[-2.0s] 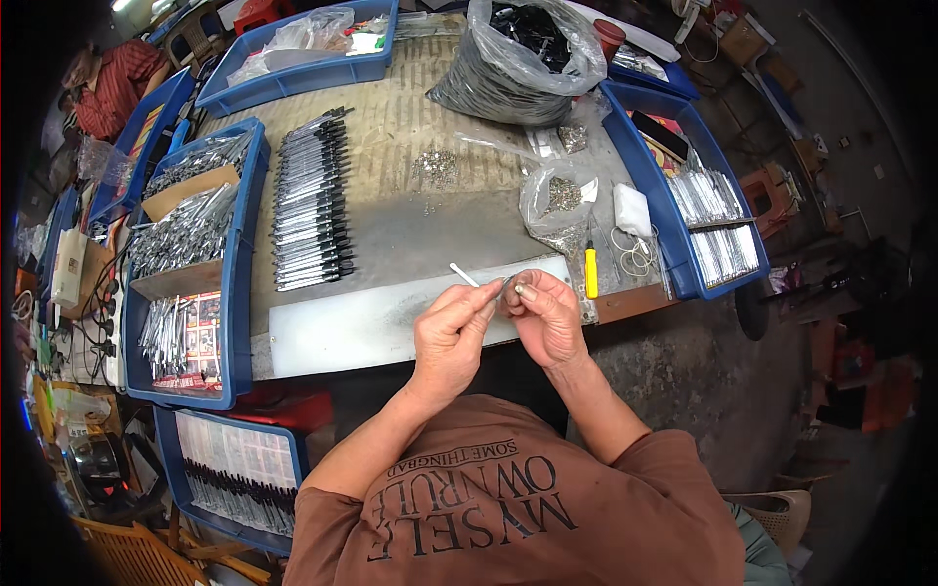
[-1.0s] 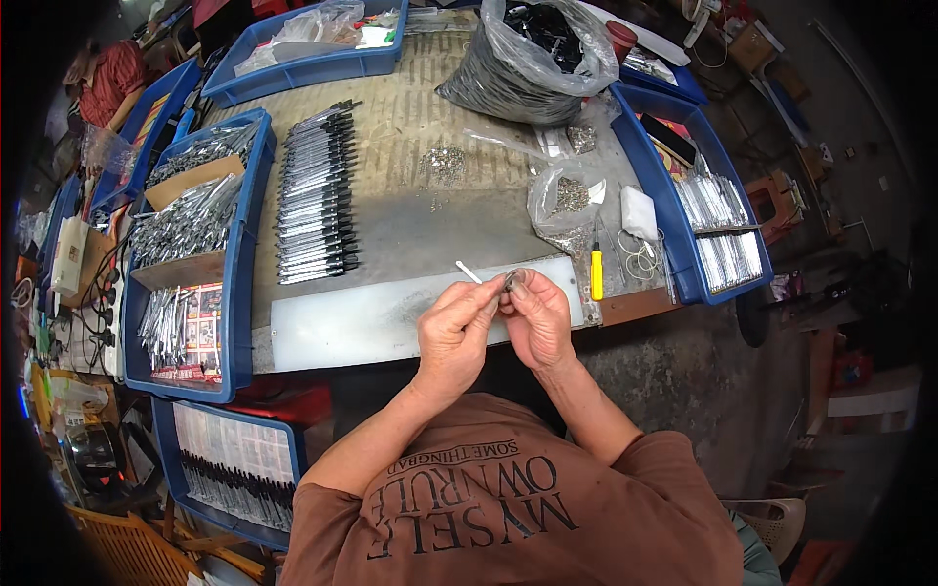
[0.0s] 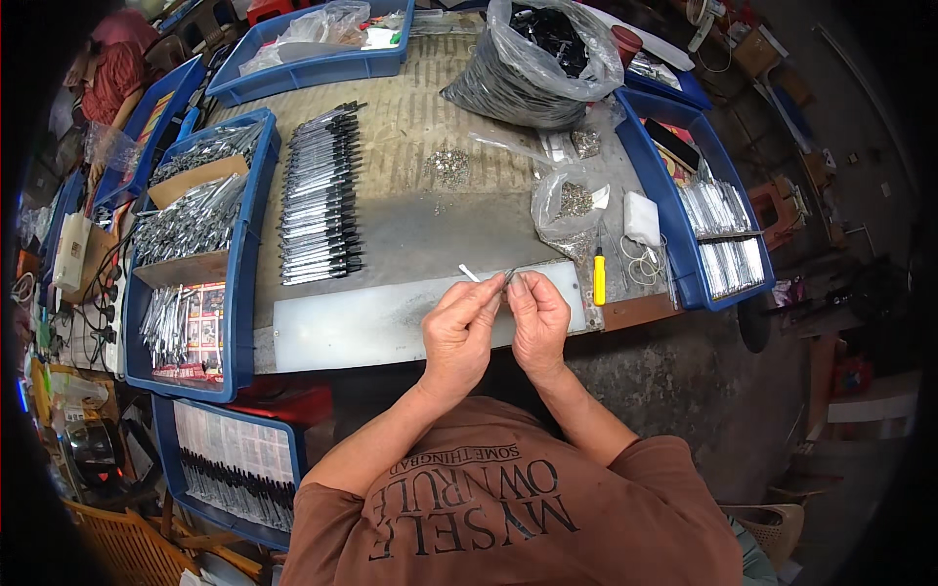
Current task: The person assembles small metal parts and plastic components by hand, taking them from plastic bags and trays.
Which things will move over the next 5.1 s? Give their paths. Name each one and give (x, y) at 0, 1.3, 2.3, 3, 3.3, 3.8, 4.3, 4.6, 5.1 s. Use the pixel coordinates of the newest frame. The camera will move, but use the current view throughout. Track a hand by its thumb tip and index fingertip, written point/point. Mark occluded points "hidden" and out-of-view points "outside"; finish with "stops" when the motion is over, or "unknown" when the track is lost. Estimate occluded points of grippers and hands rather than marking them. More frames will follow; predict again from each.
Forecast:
silver pen barrel: (500, 287) (498, 287) (501, 286) (502, 288) (468, 293) (450, 309) (434, 324) (439, 320) (447, 312)
left hand: (497, 297)/(504, 275) (498, 298)/(503, 274) (501, 301)/(506, 282) (507, 297)/(512, 279) (457, 304)/(467, 289) (439, 336)/(459, 313) (410, 346)/(432, 323) (453, 330)/(472, 305) (431, 341)/(450, 317)
right hand: (515, 281)/(506, 285) (514, 267)/(514, 266) (511, 283)/(518, 284) (514, 280)/(520, 281) (531, 282)/(533, 274) (553, 279)/(551, 275) (560, 282)/(555, 280) stops

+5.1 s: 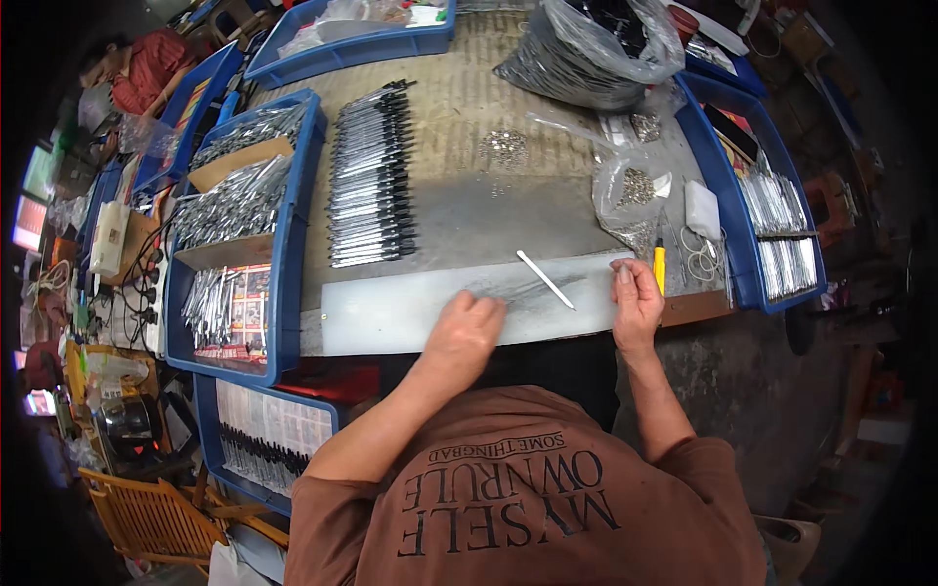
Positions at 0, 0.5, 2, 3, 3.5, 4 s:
silver pen barrel: (501, 299) (510, 292) (537, 316) (455, 291) (462, 309) (496, 317)
white-silver pen barrel: (545, 280) (545, 280) (545, 280) (539, 274) (536, 269) (511, 317)
left hand: (482, 328)/(503, 304) (502, 304)/(509, 291) (522, 337)/(526, 312) (450, 293)/(449, 278) (462, 297)/(459, 272) (496, 302)/(496, 285)
right hand: (622, 270)/(615, 267) (611, 271)/(607, 268) (562, 299)/(562, 300) (551, 286)/(564, 277) (548, 278)/(563, 274) (524, 316)/(521, 323)

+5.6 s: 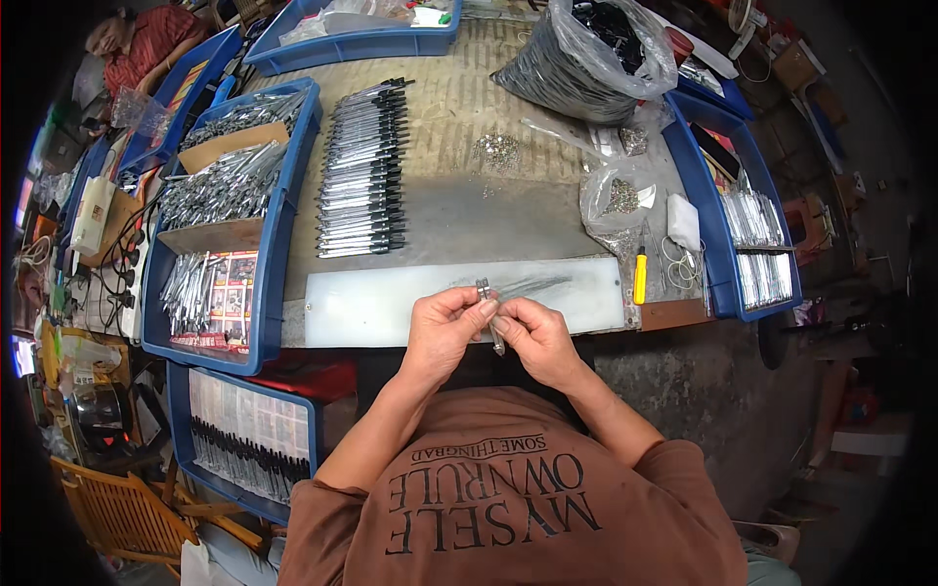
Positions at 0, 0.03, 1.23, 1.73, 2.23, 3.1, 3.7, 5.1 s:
silver pen barrel: (488, 315) (488, 315) (489, 317) (489, 317) (489, 316) (489, 317) (489, 318) (508, 300)
white-silver pen barrel: (494, 315) (494, 315) (495, 317) (495, 317) (495, 317) (495, 317) (495, 318) (512, 304)
right hand: (498, 320)/(498, 319) (498, 320)/(498, 319) (500, 321)/(498, 322) (500, 320)/(498, 321) (500, 319)/(498, 320) (499, 320)/(497, 322) (499, 319)/(498, 323) (520, 287)/(521, 297)

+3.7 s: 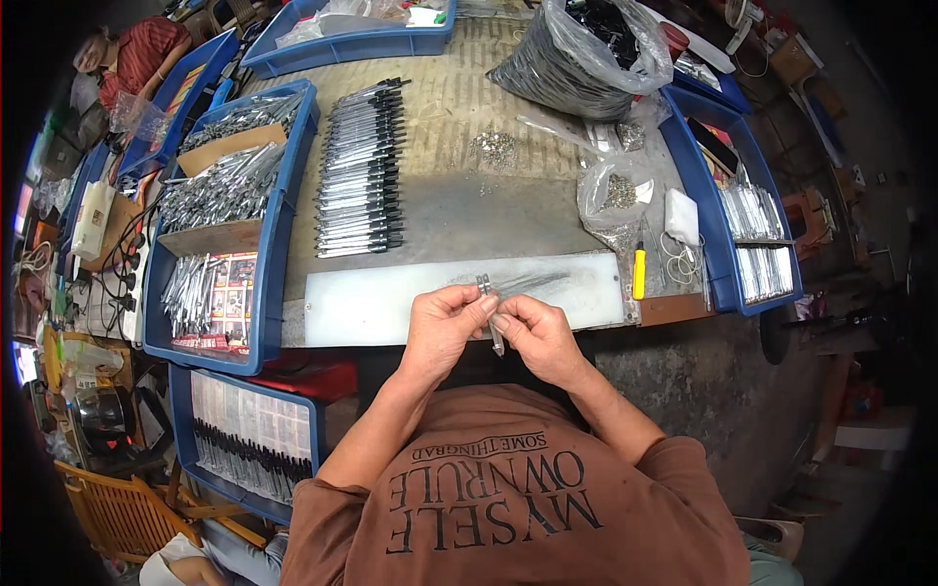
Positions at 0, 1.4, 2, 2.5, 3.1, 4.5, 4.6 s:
silver pen barrel: (488, 315) (507, 297) (506, 281) (494, 285) (498, 285) (503, 291) (503, 294)
white-silver pen barrel: (494, 315) (510, 301) (507, 287) (496, 289) (500, 291) (506, 296) (506, 299)
right hand: (498, 316)/(497, 320) (519, 284)/(520, 294) (543, 265)/(546, 269) (637, 58)/(635, 48) (588, 50)/(590, 44) (599, 218)/(561, 203) (591, 234)/(560, 219)

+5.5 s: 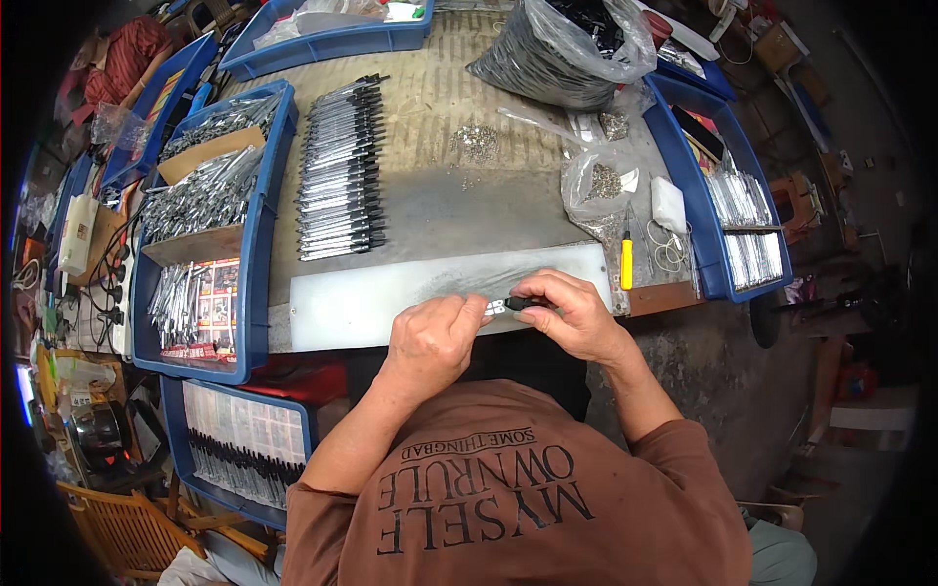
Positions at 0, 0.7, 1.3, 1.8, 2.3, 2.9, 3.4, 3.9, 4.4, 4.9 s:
black plastic pen grips: (523, 303) (502, 330) (511, 327) (509, 323) (510, 323) (514, 304) (506, 290) stops
left hand: (482, 313)/(476, 306) (486, 334)/(481, 323) (487, 335)/(484, 319) (494, 330)/(489, 316) (493, 332)/(489, 318) (491, 314)/(490, 304) (492, 297)/(487, 292) stops
right hand: (526, 313)/(520, 291) (513, 341)/(510, 324) (518, 340)/(516, 314) (519, 331)/(519, 309) (520, 329)/(519, 308) (530, 311)/(526, 288) (615, 201)/(614, 191) (595, 193)/(599, 196) stops

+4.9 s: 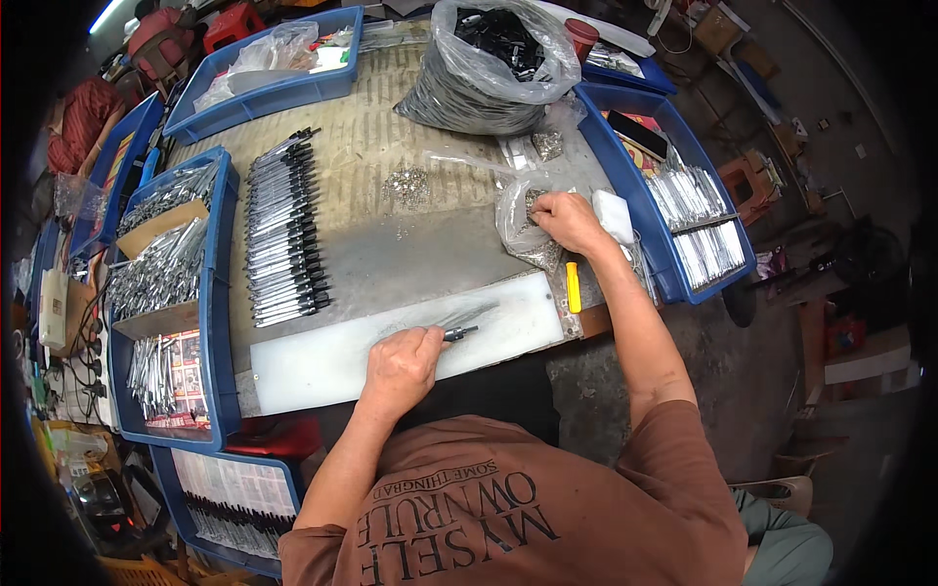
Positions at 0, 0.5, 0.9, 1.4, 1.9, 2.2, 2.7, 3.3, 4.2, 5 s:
right hand: (539, 213)/(538, 212) (539, 212)/(540, 209) (489, 307)/(493, 302) (471, 328)/(476, 322) (471, 323)/(480, 319) (478, 311)/(484, 301) (539, 213)/(543, 213) (543, 213)/(545, 215) (475, 332)/(480, 327) (471, 335)/(478, 326)

